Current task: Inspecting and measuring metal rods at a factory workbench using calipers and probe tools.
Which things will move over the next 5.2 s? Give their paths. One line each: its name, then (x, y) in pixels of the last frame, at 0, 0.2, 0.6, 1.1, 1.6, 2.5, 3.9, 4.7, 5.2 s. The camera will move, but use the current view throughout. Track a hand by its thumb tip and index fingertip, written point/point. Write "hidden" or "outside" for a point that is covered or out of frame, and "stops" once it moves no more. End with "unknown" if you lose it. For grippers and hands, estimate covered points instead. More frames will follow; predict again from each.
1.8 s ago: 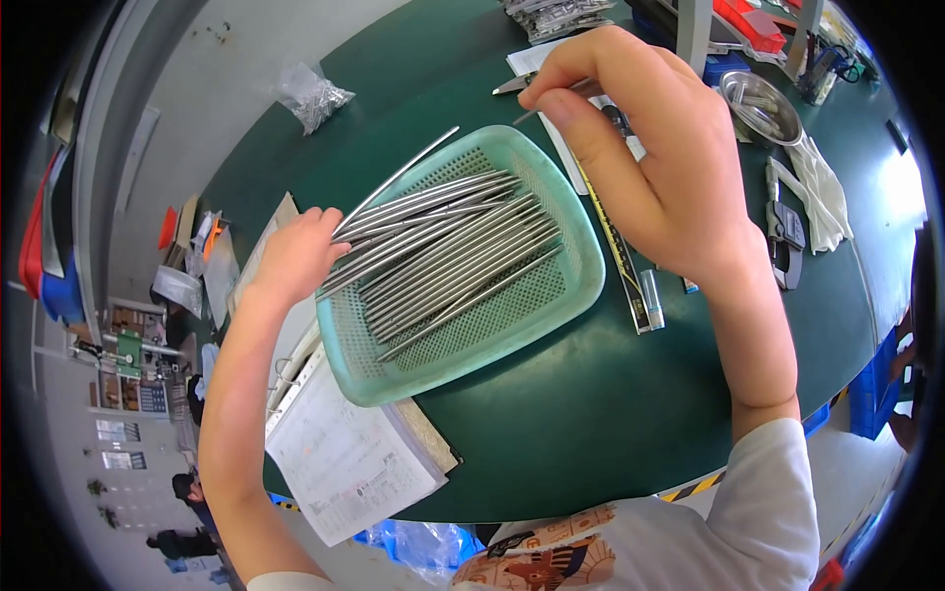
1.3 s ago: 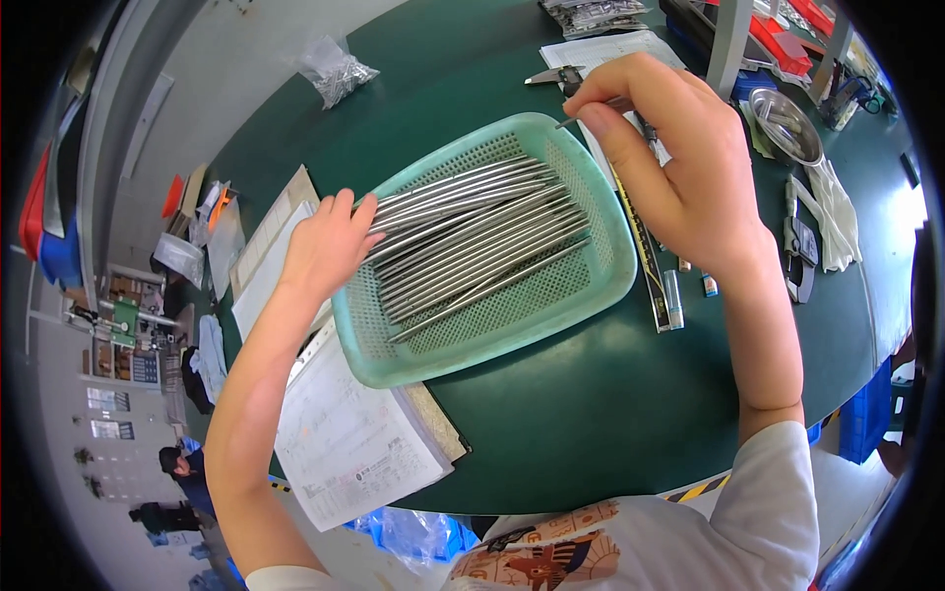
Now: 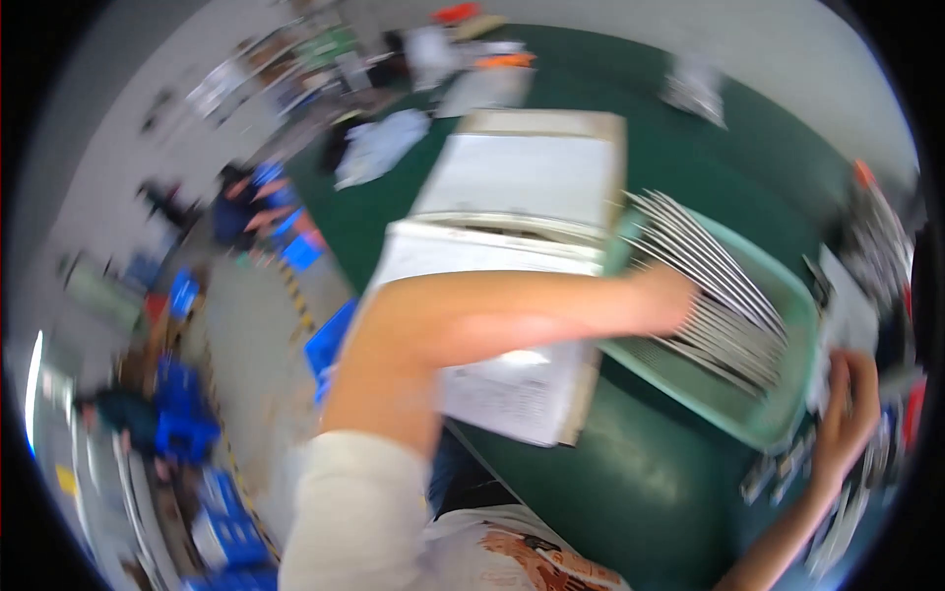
second bunch of steel rods: (712, 337) (707, 331) (715, 330) (725, 347) (740, 360) (665, 428) (659, 413) (663, 400) (664, 393)
left hand: (672, 316)/(665, 309) (665, 313)/(675, 305) (690, 313)/(686, 302) (647, 309)/(653, 299) (637, 326)/(629, 312) (633, 486)/(654, 481) (626, 477)/(658, 481) (633, 485)/(652, 480) (623, 493)/(654, 485)
right hand: (845, 368)/(842, 361) (840, 348)/(837, 338) (844, 343)/(839, 333) (820, 356)/(824, 354) (817, 355)/(824, 358) (686, 362)/(695, 359) (554, 576)/(557, 575) (531, 554)/(532, 550) (540, 552)/(538, 547)

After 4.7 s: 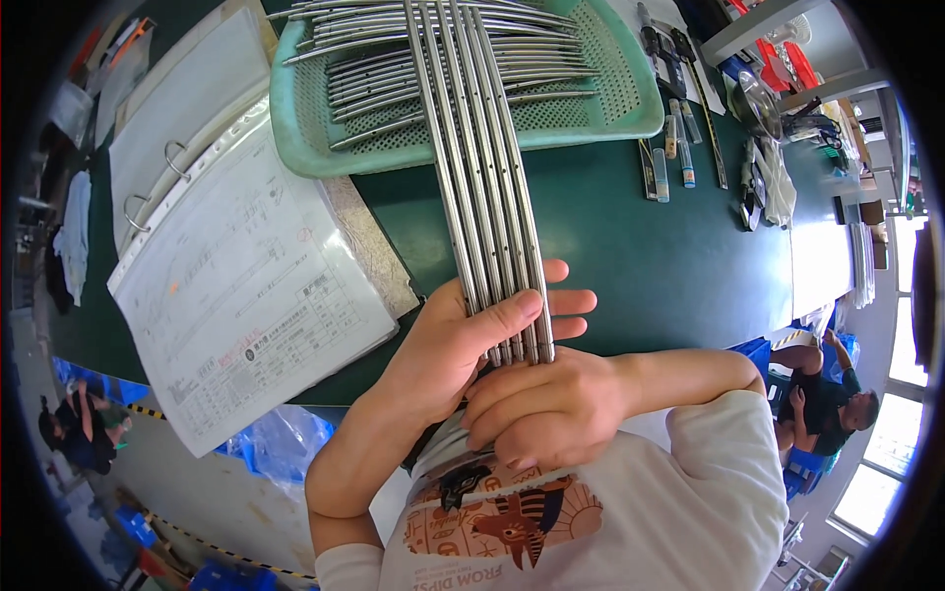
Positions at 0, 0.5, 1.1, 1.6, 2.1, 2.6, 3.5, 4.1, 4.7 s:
second bunch of steel rods: (484, 177) (479, 169) (483, 172) (490, 161) (493, 156) stops
thin metal probe pin: hidden hidden hidden (555, 237) (543, 243) (571, 252) (541, 257) (538, 252) (535, 263)
right hand: (516, 456)/(512, 447) (521, 451)/(514, 443) (593, 322)/(591, 321) (575, 234)/(567, 223) (556, 249)/(552, 234) (582, 251)/(594, 236) (561, 265)/(564, 252) (560, 257)/(555, 240) (561, 275)/(559, 257)

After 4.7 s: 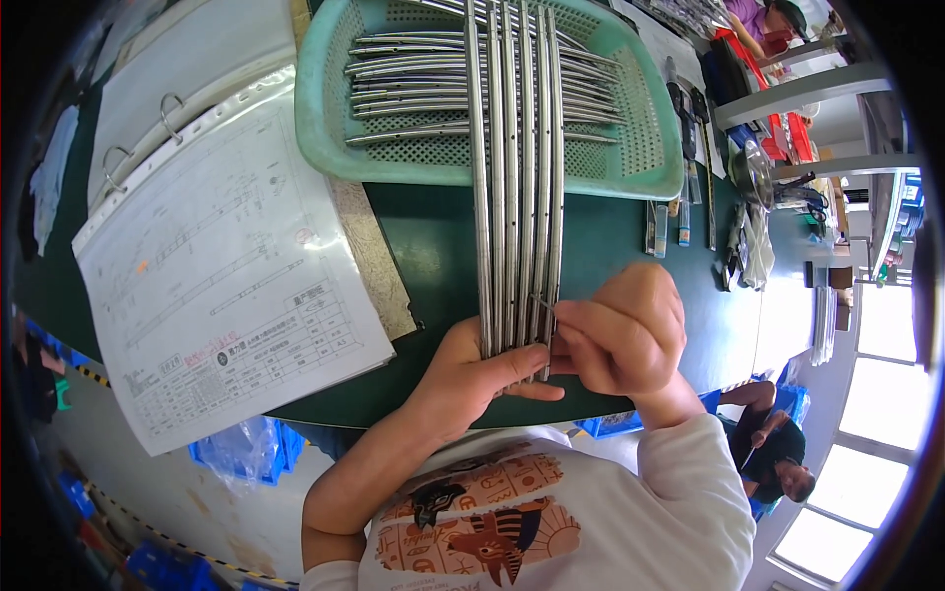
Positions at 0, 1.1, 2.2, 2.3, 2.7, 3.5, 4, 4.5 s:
second bunch of steel rods: (517, 183) (518, 184) (514, 189) (511, 190) (508, 192) (503, 194) stops
thin metal probe pin: (543, 303) (529, 309) (527, 306) (520, 307) (513, 313) (501, 289) (500, 293) (523, 305)
left hand: (545, 348)/(557, 321) (542, 347)/(556, 327) (538, 344)/(559, 324) (536, 343)/(559, 325) (529, 346)/(553, 325) (521, 344)/(551, 323) (524, 348)/(559, 324) (534, 351)/(568, 326)
right hand: (564, 317)/(571, 302) (558, 316)/(558, 302) (553, 311)/(557, 296) (550, 310)/(552, 295) (549, 330)/(546, 309) (539, 304)/(543, 283) (539, 312)/(534, 290) (566, 297)/(559, 284)

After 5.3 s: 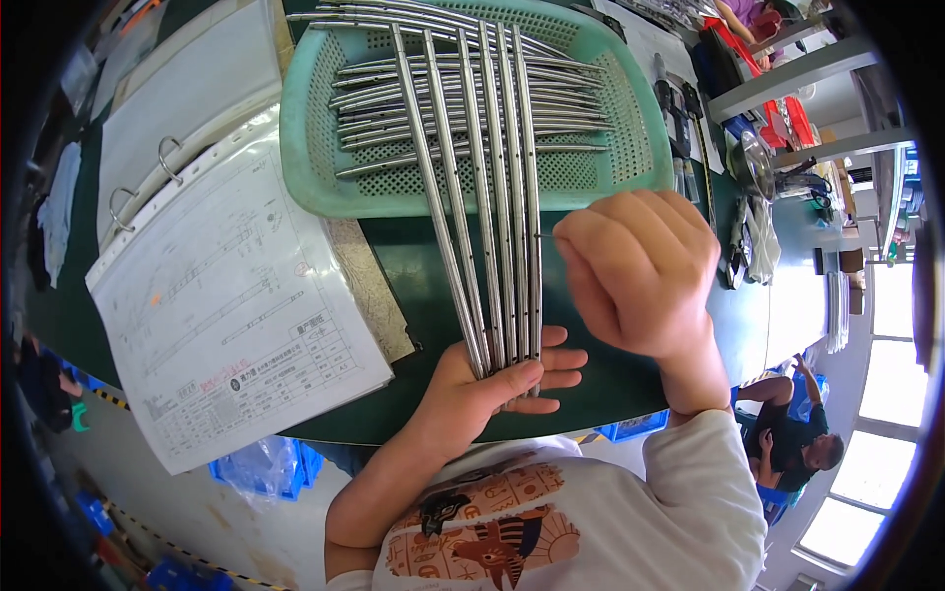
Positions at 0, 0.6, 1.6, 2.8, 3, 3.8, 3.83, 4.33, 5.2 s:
thin metal probe pin: (548, 235) (541, 239) (521, 245) (504, 258) (505, 253) (509, 257) (521, 264) (490, 259) (483, 248)
right hand: (581, 235)/(579, 228) (570, 243)/(577, 230) (553, 250)/(554, 239) (542, 298)/(539, 263) (548, 278)/(550, 267) (533, 260)/(537, 247) (535, 264)/(541, 250) (518, 266)/(515, 254) (515, 246)/(513, 235)

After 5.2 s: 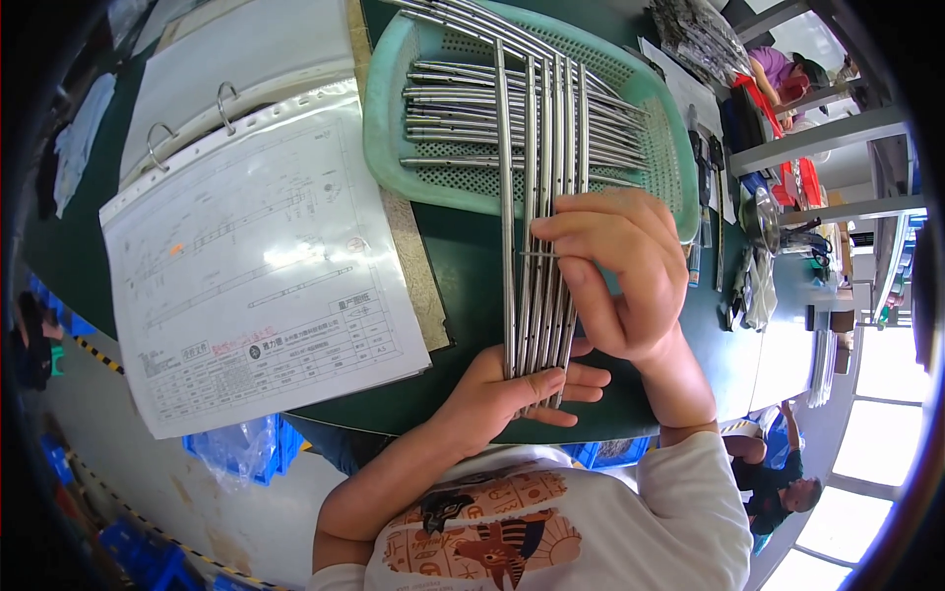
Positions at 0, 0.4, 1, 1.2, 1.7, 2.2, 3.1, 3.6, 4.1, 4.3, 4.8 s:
second bunch of steel rods: (545, 229) (543, 229) (541, 228) (543, 228) (526, 229) stops
thin metal probe pin: (540, 254) (533, 254) (516, 254) (562, 257) (591, 172) (588, 171) (588, 174) (570, 189) (573, 185) (569, 186) (565, 186)
right hand: (568, 258)/(571, 246) (557, 249)/(559, 242) (542, 251)/(547, 248) (599, 234)/(598, 236) (621, 182)/(621, 175) (611, 185)/(622, 179) (611, 185)/(611, 177) (595, 188)/(595, 182) (597, 182)/(601, 176) (596, 187)/(600, 179) (583, 187)/(592, 175)

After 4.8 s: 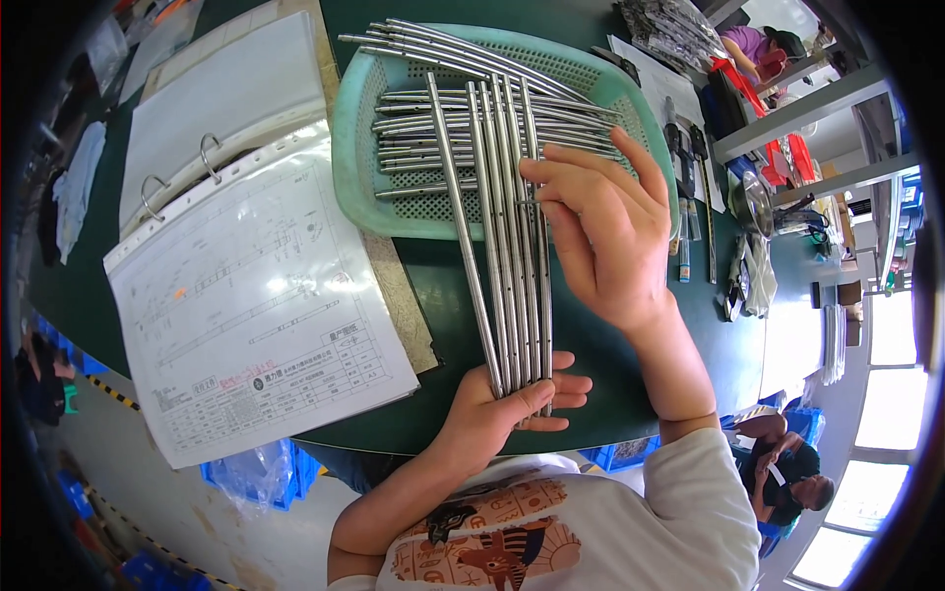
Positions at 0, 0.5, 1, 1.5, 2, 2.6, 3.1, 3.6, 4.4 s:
thin metal probe pin: (530, 202) (512, 206) (521, 208) (518, 211) (532, 210) (510, 212) (508, 217) (499, 217) (495, 222)
right hand: (549, 200)/(554, 189) (534, 203)/(534, 196) (548, 200)/(544, 197) (547, 203)/(544, 198) (547, 202)/(541, 194) (533, 209)/(531, 198) (533, 216)/(528, 212) (526, 213)/(519, 209) (528, 199)/(523, 207)

